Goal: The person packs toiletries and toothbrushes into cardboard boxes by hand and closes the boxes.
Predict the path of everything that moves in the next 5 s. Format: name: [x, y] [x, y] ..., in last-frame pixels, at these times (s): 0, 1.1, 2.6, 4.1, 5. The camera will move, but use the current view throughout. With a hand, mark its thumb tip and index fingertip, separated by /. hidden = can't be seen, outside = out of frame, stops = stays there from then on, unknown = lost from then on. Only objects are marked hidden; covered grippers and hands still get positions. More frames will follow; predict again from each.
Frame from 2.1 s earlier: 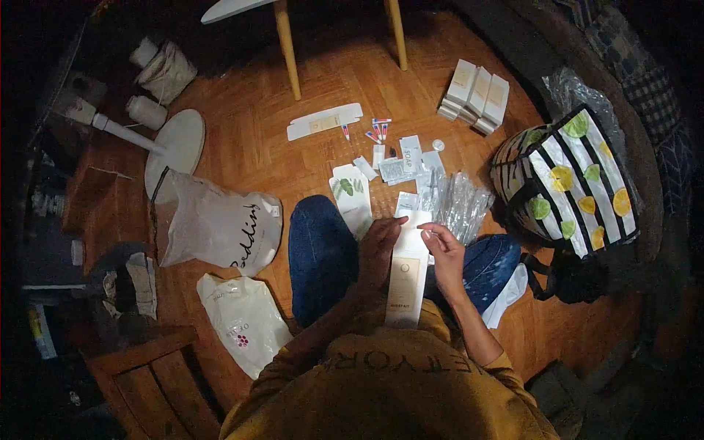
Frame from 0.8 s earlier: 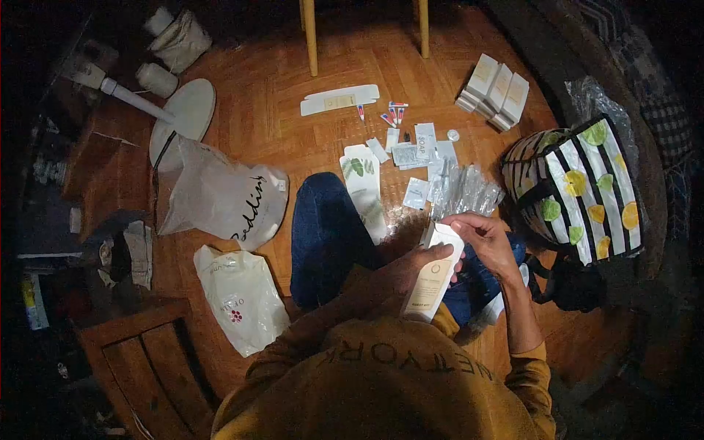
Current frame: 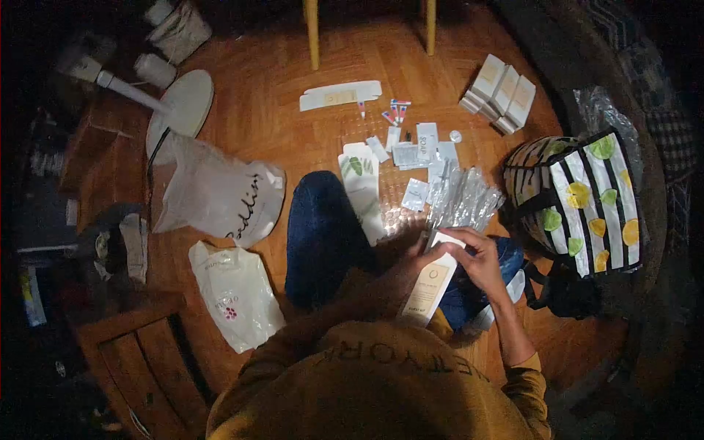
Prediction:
white cardboard box with tan label: [431, 282] [524, 88] [523, 102] stops
stack of flat cartons with leaf print on one side: [362, 187] [368, 161] [365, 188] [365, 189] [346, 181]
left hand: [442, 254]/[449, 253] [375, 188]/[377, 187] [357, 209]/[361, 206] [367, 200]/[354, 197] [366, 200]/[359, 197]
right hand: [447, 245]/[444, 231] [508, 98]/[515, 95] [363, 208]/[381, 192] [374, 201]/[386, 199] [372, 221]/[386, 198]

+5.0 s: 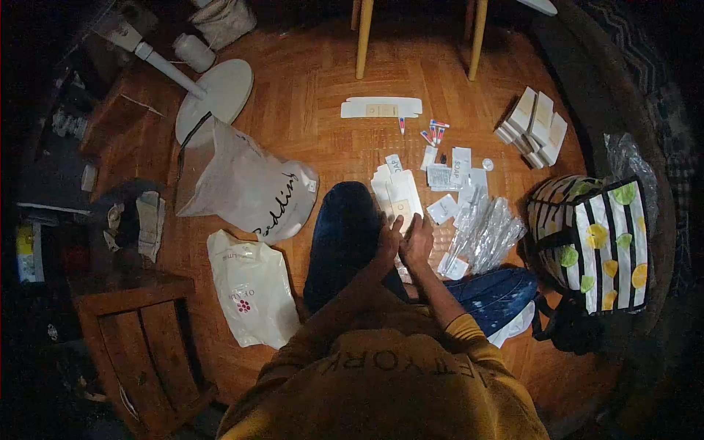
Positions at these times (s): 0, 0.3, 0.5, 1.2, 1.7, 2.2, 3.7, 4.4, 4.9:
white cardboard box with tan label: [404, 206] [395, 210] [395, 210] [418, 221] [458, 252] [455, 225] [448, 275] [445, 286] [456, 288]
left hand: [399, 216]/[390, 212] [398, 221]/[389, 215] [403, 217]/[396, 216] [410, 213]/[410, 203] [467, 249]/[475, 251] [471, 205]/[475, 209] [452, 233]/[454, 221] [463, 254]/[464, 245] [475, 281]/[484, 277]
right hand: [400, 237]/[416, 216] [397, 235]/[419, 212] [397, 237]/[415, 216] [428, 231]/[434, 231] [485, 231]/[494, 212] [474, 238]/[482, 221] [470, 244]/[475, 230] [475, 247]/[473, 247] [485, 244]/[477, 242]

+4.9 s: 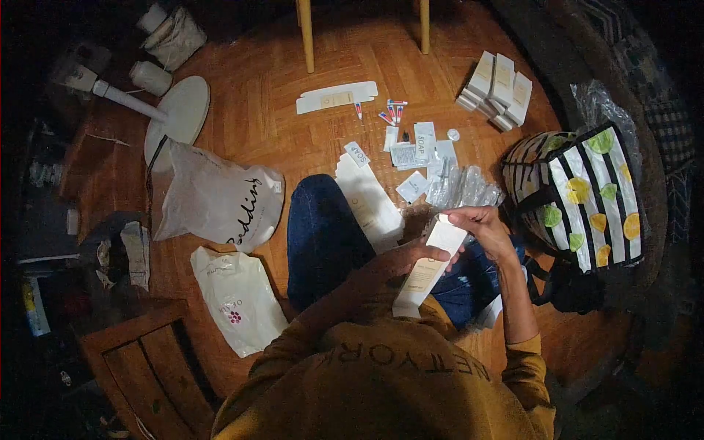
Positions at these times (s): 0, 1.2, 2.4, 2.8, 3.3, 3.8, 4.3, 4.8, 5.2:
white cardboard box with tan label: [429, 266] [425, 266] [379, 140] [385, 147] [387, 149] [381, 166] [376, 169] stops
small red and blue toothpaste tube: [392, 111] [392, 111] [392, 111] [398, 124] [429, 115] hidden hidden hidden hidden
left hand: [448, 256]/[460, 250] [439, 232]/[453, 250] [400, 155]/[362, 137] [405, 161]/[372, 140] [404, 163]/[369, 141] [400, 180]/[365, 153] [395, 180]/[357, 158] [393, 182]/[356, 158] [396, 186]/[358, 161]
right hand: [452, 216]/[444, 216] [452, 230]/[446, 218] [403, 124]/[407, 115] [399, 129]/[402, 118] [434, 135]/[440, 132] [401, 144]/[404, 139] [418, 134]/[434, 121] [419, 141]/[433, 137] [424, 137]/[424, 139]

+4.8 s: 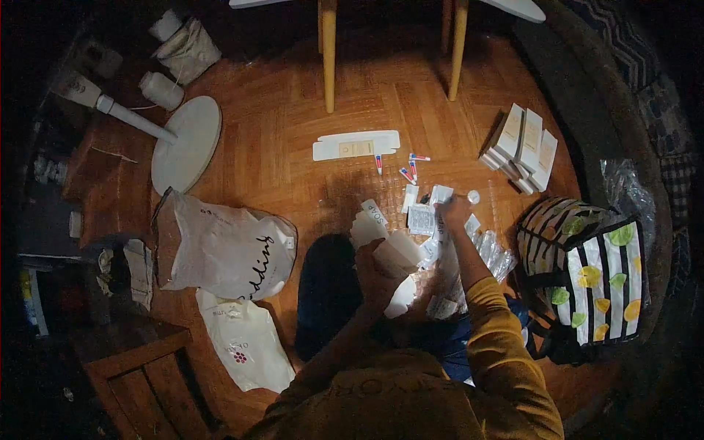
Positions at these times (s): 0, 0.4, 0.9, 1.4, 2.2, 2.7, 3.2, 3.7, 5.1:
white cardboard box with tan label: [396, 254] [400, 258] [391, 261] [399, 270] [447, 277] [447, 265] [450, 275] [453, 302] [430, 261]
white sachet printed SOAP: [441, 198] [451, 208] [434, 233] stops
plain white sachet: hidden hidden [464, 212] [464, 213] [473, 276] hidden hidden hidden hidden
toothbrush in clear wrapper: hidden hidden hidden hidden hidden [495, 270] [563, 295] [516, 335] hidden
left hand: [413, 267]/[378, 241] [415, 272]/[380, 245] [409, 274]/[372, 250] [415, 284]/[382, 254] [444, 291]/[435, 259] [446, 283]/[430, 250] [449, 295]/[436, 261] [457, 306]/[448, 284] [431, 275]/[413, 245]
right hand: [438, 203]/[454, 199] [447, 211]/[446, 211] [456, 219]/[463, 213] [464, 215]/[473, 214] [476, 282]/[482, 272] [479, 271]/[487, 269] [541, 304]/[580, 289] [496, 339]/[564, 335] [471, 208]/[472, 202]

